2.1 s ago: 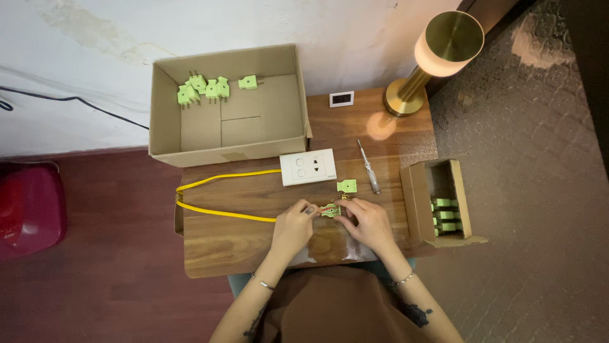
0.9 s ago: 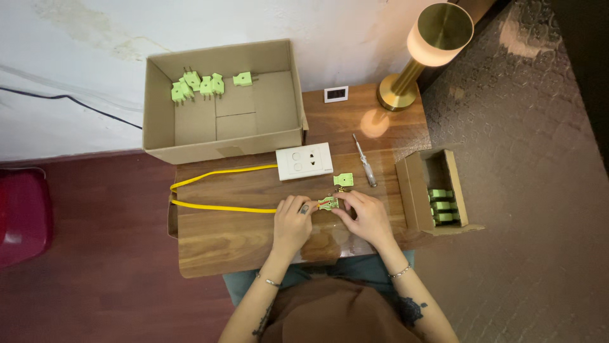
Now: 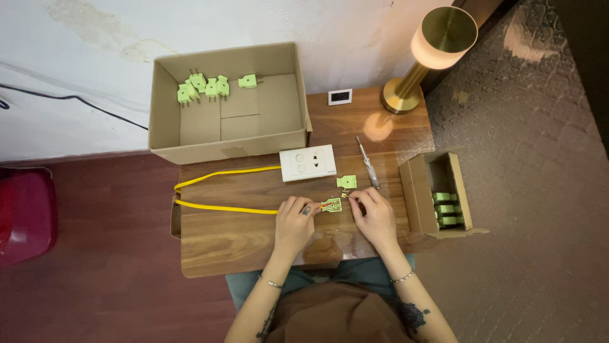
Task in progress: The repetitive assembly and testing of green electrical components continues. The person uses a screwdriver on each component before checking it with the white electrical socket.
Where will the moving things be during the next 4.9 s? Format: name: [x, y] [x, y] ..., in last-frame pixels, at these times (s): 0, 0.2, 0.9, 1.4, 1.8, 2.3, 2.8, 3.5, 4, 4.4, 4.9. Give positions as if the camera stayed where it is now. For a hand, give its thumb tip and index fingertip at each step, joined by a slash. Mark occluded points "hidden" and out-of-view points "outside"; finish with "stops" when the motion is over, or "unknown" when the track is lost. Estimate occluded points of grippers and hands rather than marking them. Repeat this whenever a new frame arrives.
small brass plug prong: [345, 195] [344, 199] [338, 203] [338, 205] [337, 207] [339, 207] [344, 206] [343, 206] hidden hidden hidden
right hand: [352, 200]/[351, 198] [350, 203]/[349, 201] [346, 207]/[341, 207] [346, 204]/[340, 206] [348, 208]/[342, 211] [344, 211]/[340, 207] [355, 193]/[354, 191] [347, 200]/[344, 201] [349, 202]/[343, 202] [341, 204]/[339, 201] [339, 206]/[338, 200]

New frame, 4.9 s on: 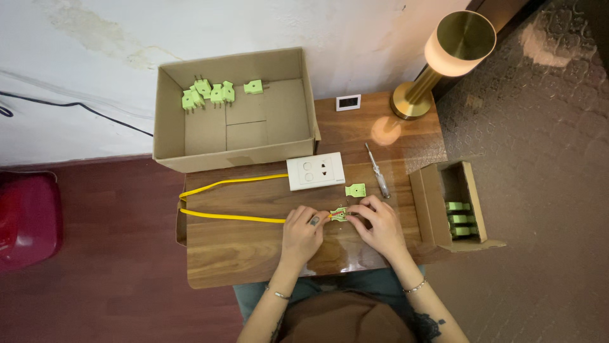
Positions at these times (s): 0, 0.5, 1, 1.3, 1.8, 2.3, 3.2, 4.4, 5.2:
green plug cover: [356, 190] [355, 190] [359, 194] [359, 194] [364, 195] [363, 196] [342, 215] stops
left hand: [329, 217]/[328, 216] [329, 217]/[328, 216] [329, 217]/[327, 216] [329, 217]/[327, 217] [329, 217]/[327, 217] [329, 216]/[327, 217] [330, 217]/[328, 218] [336, 221]/[333, 210] [341, 219]/[341, 220]
right hand: [348, 216]/[348, 211] [364, 202]/[357, 191] [361, 205]/[361, 194] [359, 205]/[362, 192] [370, 202]/[368, 193] [363, 203]/[369, 191] [344, 223]/[344, 208] [343, 225]/[343, 213] [350, 221]/[350, 216]

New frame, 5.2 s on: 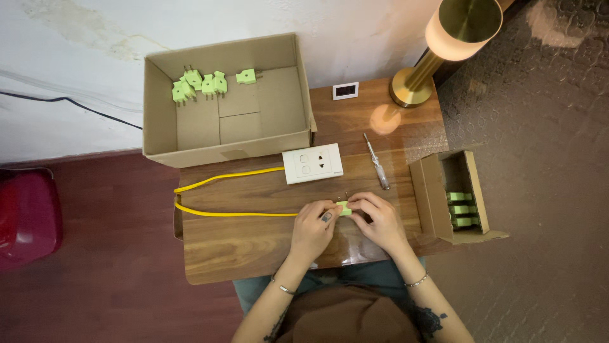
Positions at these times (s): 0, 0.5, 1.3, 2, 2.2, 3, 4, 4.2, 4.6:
green plug base: [344, 210] [343, 211] [340, 212] [340, 212] [340, 211] [346, 211] [344, 213] [343, 213] [339, 193]
green plug cover: [344, 208] [343, 209] [340, 210] [340, 210] [340, 210] [346, 209] [344, 212] [343, 212] [339, 193]
left hand: [339, 212]/[339, 213] [337, 217]/[340, 218] [323, 207]/[332, 201] [326, 201]/[325, 199] [327, 203]/[328, 201] [339, 214]/[340, 209] [334, 219]/[337, 214] [334, 220]/[338, 212] [337, 202]/[335, 194]
right hand: [349, 214]/[349, 209] [345, 217]/[346, 207] [344, 216]/[346, 208] [344, 216]/[346, 208] [344, 216]/[345, 207] [344, 215]/[347, 207] [345, 219]/[346, 206] [349, 211]/[348, 201] [356, 197]/[353, 193]

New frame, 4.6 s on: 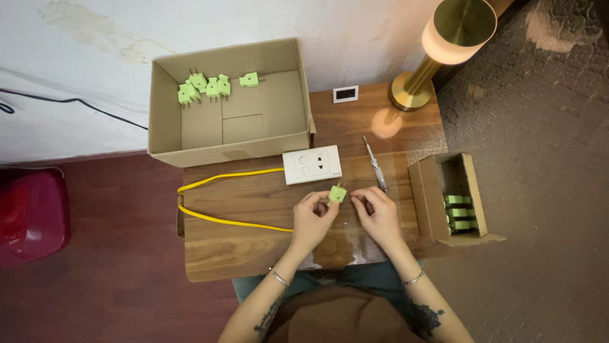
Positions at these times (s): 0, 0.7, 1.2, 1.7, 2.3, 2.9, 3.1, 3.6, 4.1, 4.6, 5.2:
clear-handled screwdriver: [375, 164] [375, 164] [375, 164] [375, 164] [374, 164] [376, 181] [379, 194] [364, 207] [360, 207] [357, 205] [355, 204]
right hand: [354, 199]/[351, 195] [347, 197]/[345, 195] [341, 197]/[339, 195] [341, 196]/[341, 193] [373, 181]/[383, 169] [378, 192]/[383, 185] [381, 205]/[385, 196] [371, 217]/[374, 212] [367, 217]/[368, 211] stops

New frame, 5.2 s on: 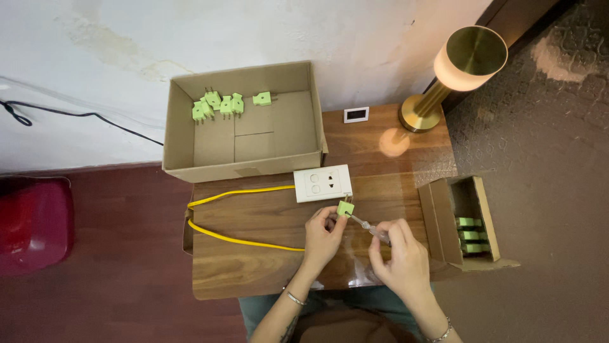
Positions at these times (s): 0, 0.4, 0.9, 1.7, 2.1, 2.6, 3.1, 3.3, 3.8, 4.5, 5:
right hand: [377, 240]/[381, 235] [376, 235]/[378, 224] [377, 237]/[378, 222] [373, 233]/[374, 223] [377, 233]/[376, 218] stops

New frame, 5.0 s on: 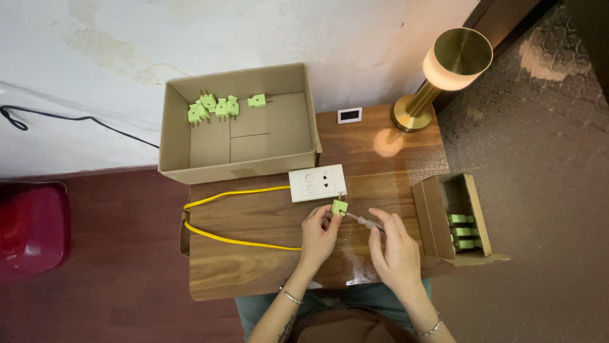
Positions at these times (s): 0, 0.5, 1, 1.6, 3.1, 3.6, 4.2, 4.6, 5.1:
right hand: [375, 230]/[372, 211] [370, 229]/[371, 216] [371, 229]/[374, 227] [366, 233]/[368, 229] stops

